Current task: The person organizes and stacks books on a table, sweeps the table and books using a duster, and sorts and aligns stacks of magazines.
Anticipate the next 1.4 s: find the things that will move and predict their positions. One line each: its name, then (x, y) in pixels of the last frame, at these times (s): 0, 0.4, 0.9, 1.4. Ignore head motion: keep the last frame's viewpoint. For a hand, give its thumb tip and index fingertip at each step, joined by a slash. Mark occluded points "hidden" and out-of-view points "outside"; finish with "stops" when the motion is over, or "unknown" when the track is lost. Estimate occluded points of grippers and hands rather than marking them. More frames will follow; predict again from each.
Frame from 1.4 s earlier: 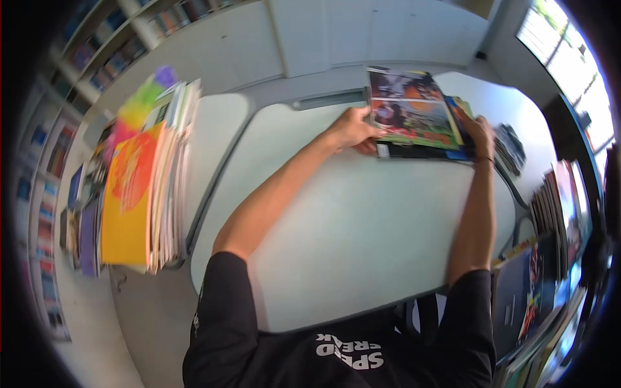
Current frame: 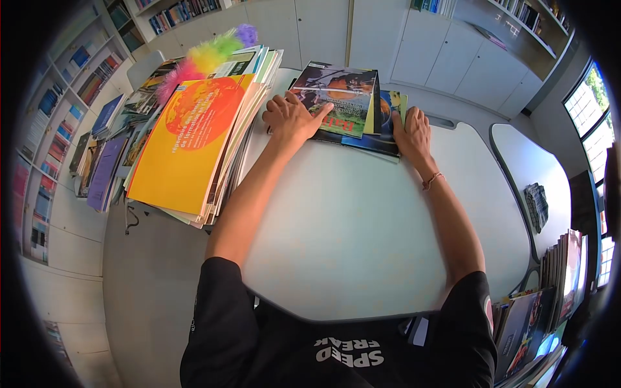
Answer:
small stack of magazines with colorful Bali photo cover: (342, 107) (350, 106) (358, 106) (405, 117)
left hand: (330, 108)/(287, 104) (327, 102)/(292, 97) (336, 105)/(309, 92) (386, 128)/(361, 106)
right hand: (393, 111)/(406, 118) (396, 112)/(407, 121) (403, 107)/(412, 125) (442, 112)/(447, 137)

